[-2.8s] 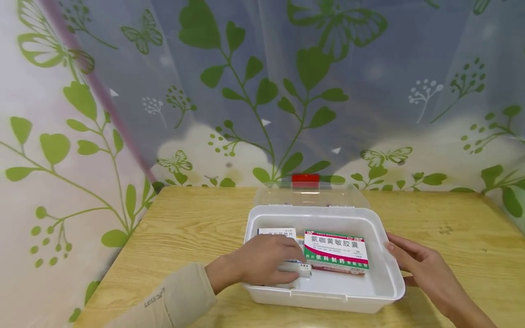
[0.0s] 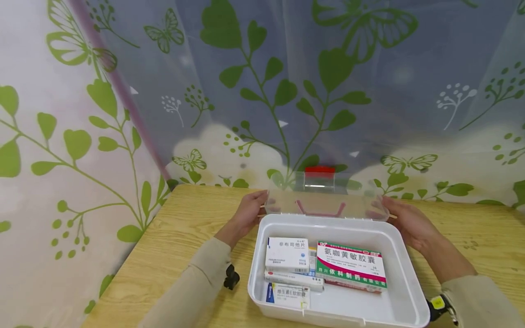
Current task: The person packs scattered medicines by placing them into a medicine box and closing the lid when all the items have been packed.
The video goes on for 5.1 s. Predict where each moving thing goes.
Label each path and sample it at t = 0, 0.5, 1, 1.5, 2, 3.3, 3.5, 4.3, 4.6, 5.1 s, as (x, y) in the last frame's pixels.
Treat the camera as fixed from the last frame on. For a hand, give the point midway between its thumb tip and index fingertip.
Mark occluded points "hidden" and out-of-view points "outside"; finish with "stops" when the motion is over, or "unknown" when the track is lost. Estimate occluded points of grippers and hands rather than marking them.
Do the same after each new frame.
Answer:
white plastic medicine box with clear lid and red handle: (336, 260) (335, 252) (335, 248) (336, 249) (337, 251) (340, 266) (340, 268) (339, 270) (338, 269) (333, 259)
left hand: (269, 191) (267, 182) (265, 178) (263, 180) (260, 184) (259, 227) (260, 242) (264, 271) (264, 271) (264, 260)
right hand: (372, 197) (376, 187) (381, 182) (390, 185) (406, 190) (411, 233) (407, 248) (398, 275) (397, 275) (391, 263)

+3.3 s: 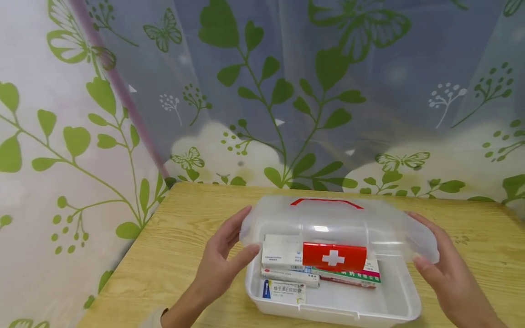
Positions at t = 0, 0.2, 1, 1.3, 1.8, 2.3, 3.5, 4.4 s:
white plastic medicine box with clear lid and red handle: (335, 260) (335, 262) (334, 264) (333, 263) (328, 254) (326, 242) (325, 235) (325, 235)
left hand: (256, 223) (257, 237) (261, 266) (261, 265) (261, 255) (262, 240) (263, 233) (263, 232)
right hand: (403, 228) (399, 242) (391, 268) (389, 268) (384, 257) (379, 242) (378, 236) (379, 237)

